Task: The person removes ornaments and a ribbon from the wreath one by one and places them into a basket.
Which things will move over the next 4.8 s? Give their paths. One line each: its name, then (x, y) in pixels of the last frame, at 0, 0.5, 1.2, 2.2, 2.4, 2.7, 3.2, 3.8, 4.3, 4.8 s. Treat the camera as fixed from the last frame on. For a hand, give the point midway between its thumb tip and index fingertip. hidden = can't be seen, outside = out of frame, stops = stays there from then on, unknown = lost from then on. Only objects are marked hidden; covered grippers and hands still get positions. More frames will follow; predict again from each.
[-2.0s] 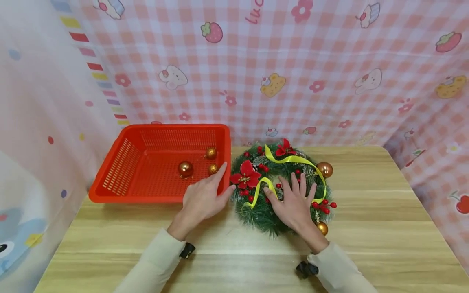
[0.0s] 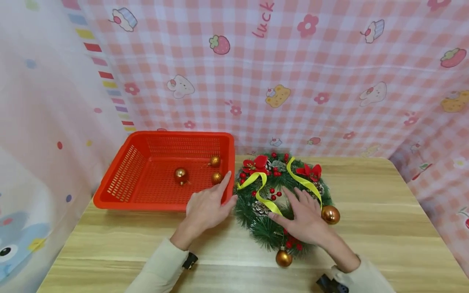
small gold ball ornament: (284, 258) (283, 258) (282, 259) (244, 239) (242, 239) (243, 238) (240, 232) stops
large shiny copper ball ornament: (331, 215) (330, 215) (329, 215) (306, 240) (306, 241) (306, 240) (302, 240) (301, 238) (307, 234) (307, 234)
yellow satin ribbon: (276, 208) (283, 221) (283, 222) (273, 231) (273, 231) (273, 231) (270, 228) (269, 225) stops
left hand: (233, 182) (232, 182) (232, 182) (232, 182) (232, 181) (232, 181) (232, 181) (233, 181) (242, 206) (245, 216)
right hand: (274, 194) (300, 176) (288, 179) (301, 188) (304, 186) (293, 181) (294, 180) (296, 178) (296, 178) (294, 174)

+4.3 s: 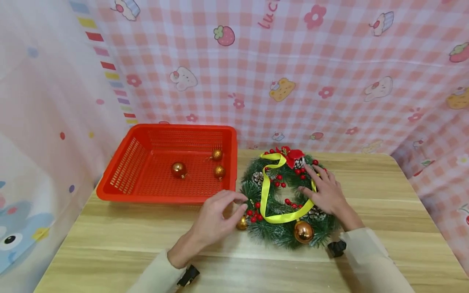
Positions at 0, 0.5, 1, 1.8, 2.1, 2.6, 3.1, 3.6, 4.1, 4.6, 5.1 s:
left hand: (245, 200) (247, 210) (251, 206) (253, 202) (253, 200) (253, 201) (252, 201) (249, 199) (251, 203) stops

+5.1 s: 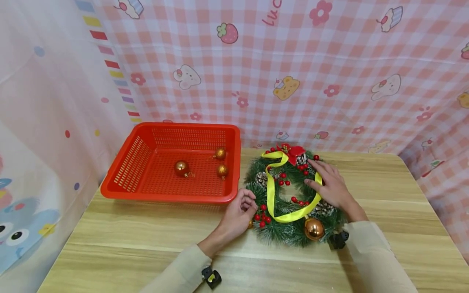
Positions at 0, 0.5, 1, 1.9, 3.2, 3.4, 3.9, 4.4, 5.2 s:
small gold ball ornament: (250, 225) hidden hidden (256, 215) (226, 191) (214, 186) (199, 181) (198, 184) hidden
left hand: (255, 201) (258, 197) (265, 196) (264, 198) (229, 169) (217, 164) (201, 160) (202, 159) (235, 172)

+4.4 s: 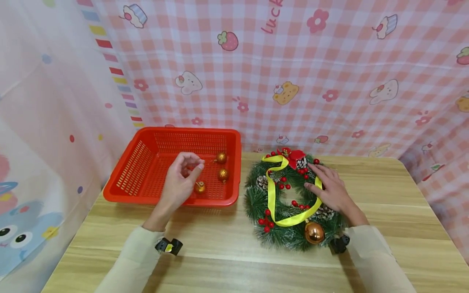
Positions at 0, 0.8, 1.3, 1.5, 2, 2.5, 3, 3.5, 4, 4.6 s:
small gold ball ornament: (199, 187) hidden hidden hidden hidden hidden (221, 189) stops
large shiny copper ball ornament: (314, 233) (309, 231) (292, 225) (285, 223) (286, 225) (285, 225) (286, 225) (287, 225) (282, 202) (278, 193)
yellow satin ribbon: (278, 223) (275, 219) (267, 206) (263, 203) (263, 205) (263, 204) (271, 173) stops
left hand: (203, 162) (235, 176) (240, 179) (240, 179) (239, 180) (240, 180) (261, 195) (293, 225) (284, 201) (280, 191)

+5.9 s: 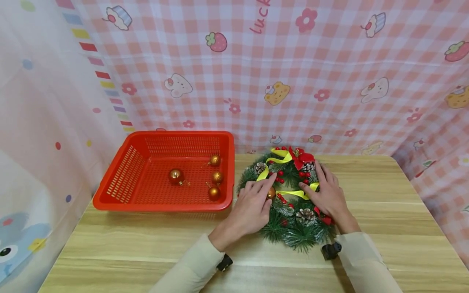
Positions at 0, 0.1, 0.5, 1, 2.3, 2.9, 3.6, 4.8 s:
large shiny copper ball ornament: (270, 193) (270, 193) (268, 189) (265, 185) (234, 178) (208, 173) (194, 175) hidden
left hand: (272, 185) (273, 184) (272, 182) (267, 177) (237, 172) (213, 167) (196, 168) (230, 174)

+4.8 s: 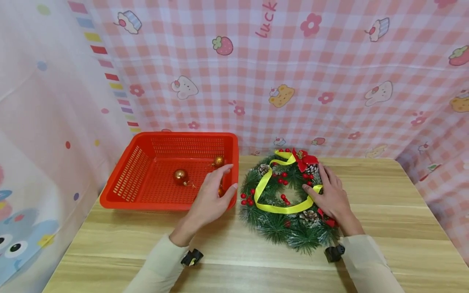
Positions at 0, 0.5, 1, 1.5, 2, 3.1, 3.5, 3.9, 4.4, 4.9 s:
yellow satin ribbon: (262, 207) (262, 207) (269, 208) (265, 207) (264, 202) (242, 187) (235, 184) (229, 173) (221, 174) (209, 174)
left hand: (235, 174) (258, 183) (270, 197) (268, 200) (262, 198) (228, 184) (214, 178) (202, 170) (194, 167) (182, 162)

